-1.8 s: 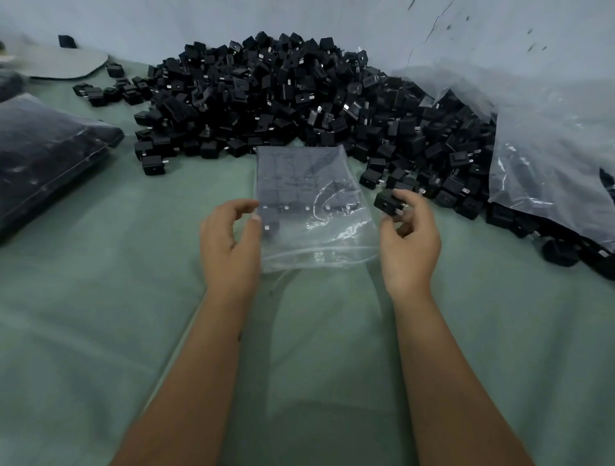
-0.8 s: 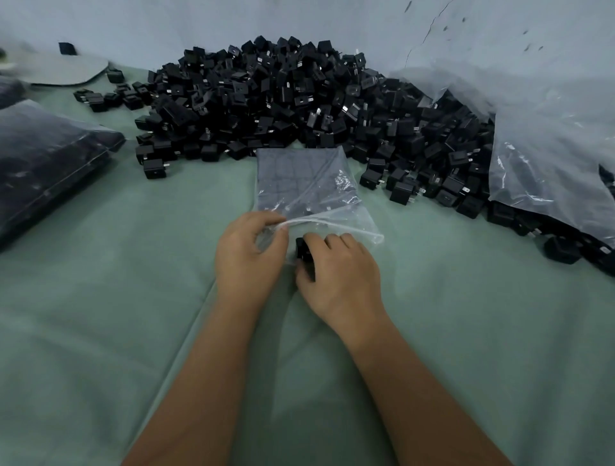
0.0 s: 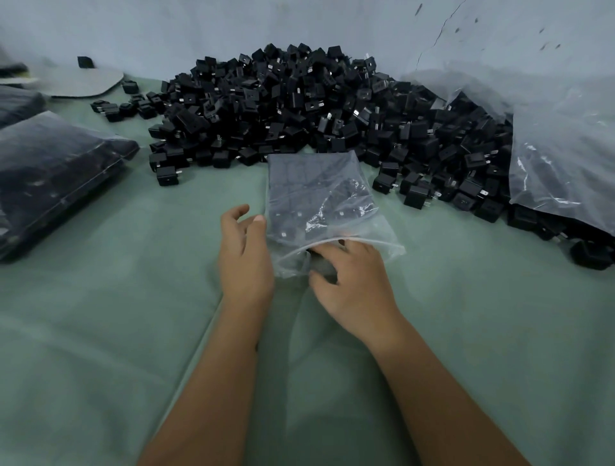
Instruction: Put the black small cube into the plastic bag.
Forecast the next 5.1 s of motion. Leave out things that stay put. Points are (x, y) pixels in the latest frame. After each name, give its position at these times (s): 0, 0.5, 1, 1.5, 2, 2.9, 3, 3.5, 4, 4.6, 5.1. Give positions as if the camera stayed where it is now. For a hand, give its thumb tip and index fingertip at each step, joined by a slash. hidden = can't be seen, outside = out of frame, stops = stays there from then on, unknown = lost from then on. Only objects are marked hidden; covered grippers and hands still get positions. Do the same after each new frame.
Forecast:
black cube plug adapter: (416, 197) (416, 197) (416, 197) (415, 201) (414, 203) (335, 261) (331, 260) (332, 253) (331, 245) hidden hidden
left hand: (254, 220)/(253, 208) (262, 218)/(263, 209) (277, 220)/(287, 208) (294, 247)/(302, 229) (307, 246)/(312, 231) (310, 246)/(309, 224) (306, 240)/(305, 222) (300, 252)/(307, 231) (294, 263)/(309, 233) (298, 264)/(307, 232) (305, 251)/(312, 233)
right hand: (313, 270)/(305, 245) (302, 263)/(296, 236) (295, 258)/(286, 232) (408, 188)/(389, 188) (405, 206)/(409, 192) (330, 265)/(341, 257) (328, 259)/(340, 259) (342, 278)/(341, 266) (314, 273)/(322, 251) (311, 260)/(324, 246) (315, 261)/(317, 244)

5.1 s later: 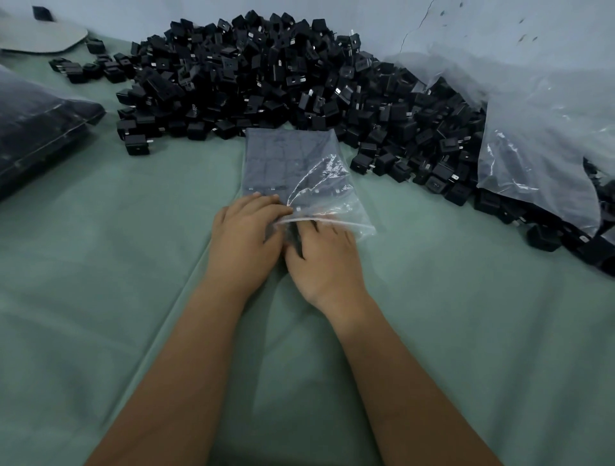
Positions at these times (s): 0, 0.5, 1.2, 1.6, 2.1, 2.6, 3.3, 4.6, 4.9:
black cube plug adapter: hidden hidden (407, 169) (393, 192) (366, 200) (322, 235) (321, 237) (312, 217) (313, 217)
left hand: (280, 226)/(287, 209) (274, 240)/(288, 218) (286, 226)/(294, 208) (290, 228)/(293, 207) (309, 232)/(308, 204) (301, 221)/(307, 201) (291, 228)/(307, 200) (290, 232)/(297, 219) (292, 231)/(300, 207)
right hand: (290, 236)/(293, 220) (366, 176)/(358, 166) (400, 173)/(407, 159) (384, 195)/(394, 174) (356, 204)/(367, 191) (321, 232)/(334, 247) (319, 247)/(320, 221) (310, 225)/(318, 203) (311, 225)/(320, 204)

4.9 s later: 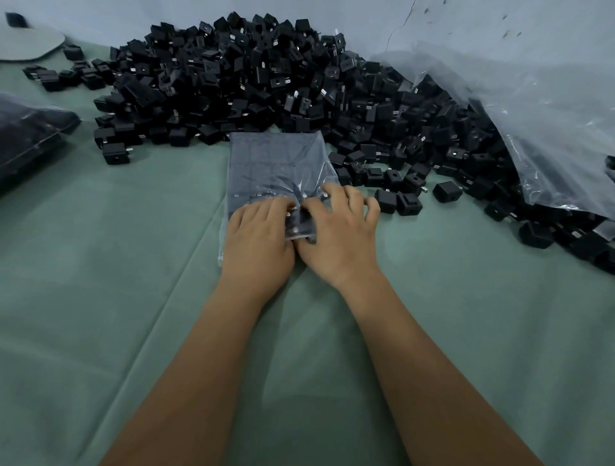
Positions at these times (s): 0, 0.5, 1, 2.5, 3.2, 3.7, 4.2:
black cube plug adapter: (301, 223) (309, 224) (313, 217) hidden hidden hidden hidden
black cube plug adapter: (385, 201) (385, 201) (385, 201) (387, 200) (372, 217) (371, 212) (319, 241)
left hand: (279, 238)/(287, 213) (282, 238)/(290, 205) (278, 234)/(288, 204) (295, 238)/(316, 214) (293, 239)/(317, 216) (295, 239)/(316, 215) (297, 231)/(314, 206)
right hand: (300, 231)/(308, 209) (308, 228)/(315, 202) (314, 223)/(330, 199) (377, 228)/(379, 192) (377, 231)/(371, 190) (368, 215)/(370, 196) (317, 243)/(325, 236)

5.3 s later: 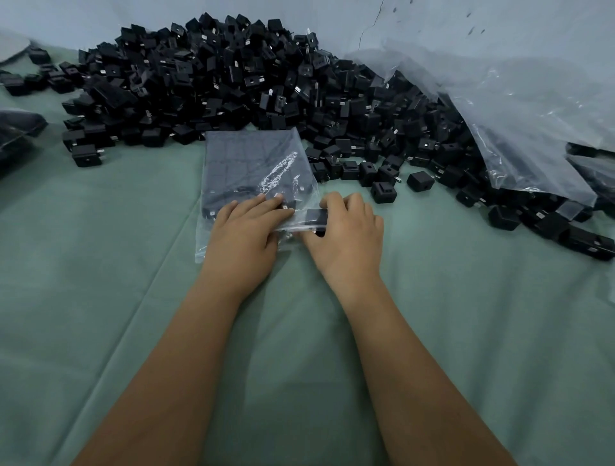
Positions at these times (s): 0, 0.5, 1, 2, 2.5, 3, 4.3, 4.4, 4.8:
black cube plug adapter: (315, 221) (314, 217) (311, 208) (308, 203) (306, 200) (306, 200) hidden hidden hidden
black cube plug adapter: (383, 192) (383, 192) (383, 192) (383, 192) (380, 192) (363, 189) (255, 237) (254, 233) (248, 241)
left hand: (271, 231)/(290, 205) (270, 230)/(290, 204) (272, 230)/(290, 206) (270, 233)/(282, 221) (276, 229)/(283, 219) (276, 227)/(285, 216) (244, 223)/(245, 217) (236, 215)/(239, 210) (231, 218)/(235, 217)
right hand: (297, 223)/(324, 206) (317, 220)/(324, 209) (317, 213)/(324, 205) (306, 224)/(292, 215) (370, 201)/(377, 175) (358, 205)/(364, 175) (254, 245)/(261, 233) (250, 243)/(261, 229) (235, 249)/(256, 230)

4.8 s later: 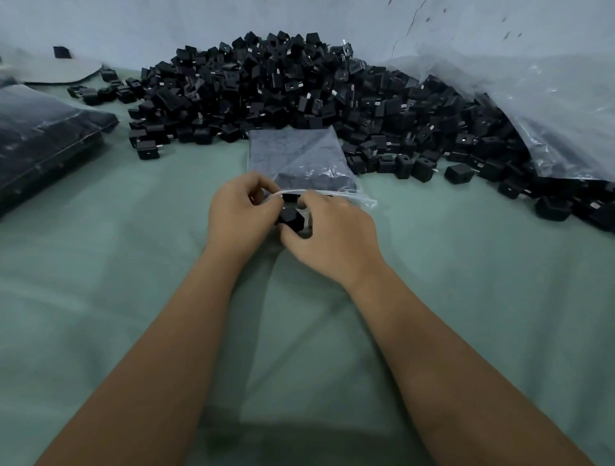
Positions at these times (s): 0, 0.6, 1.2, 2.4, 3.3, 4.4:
black cube plug adapter: (291, 218) (271, 226) (261, 220) hidden hidden hidden
black cube plug adapter: hidden hidden hidden hidden (365, 156) (355, 170)
left hand: (275, 198)/(279, 197) (238, 170)/(263, 176) (226, 191)/(227, 191) (246, 203)/(271, 184) (247, 205)/(272, 191) (312, 207)/(297, 156)
right hand: (279, 225)/(298, 209) (283, 230)/(276, 219) (277, 240)/(264, 216) (376, 154)/(362, 159) (355, 154)/(353, 150) (340, 179)/(367, 163)

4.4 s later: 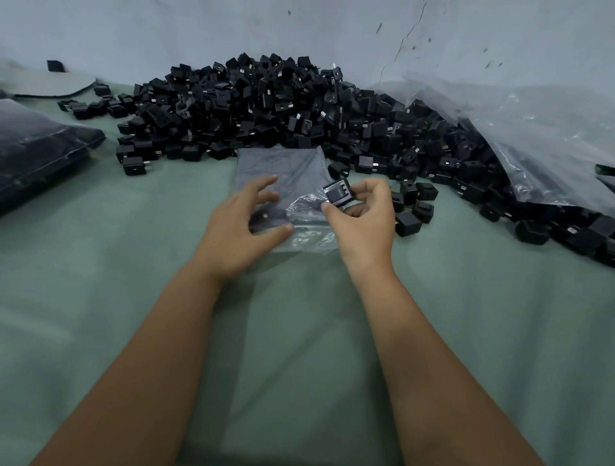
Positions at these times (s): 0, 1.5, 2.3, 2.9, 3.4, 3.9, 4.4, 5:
black cube plug adapter: (338, 193) (276, 234) (266, 230) (273, 226) hidden hidden hidden hidden
black cube plug adapter: (407, 224) (407, 224) (407, 224) (407, 224) (390, 220) (374, 216) (290, 234) (286, 231)
left hand: (294, 229)/(281, 178) (266, 205)/(274, 198) (254, 222)/(265, 200) (256, 223)/(274, 199) (270, 223)/(280, 195) (276, 221)/(285, 206) (269, 202)/(272, 188) (268, 199)/(273, 199)
right hand: (324, 202)/(350, 187) (277, 249)/(288, 253) (269, 250)/(262, 236) (267, 256)/(255, 236) (372, 197)/(369, 181) (376, 221)/(382, 198) (289, 244)/(291, 227) (294, 232)/(291, 222)

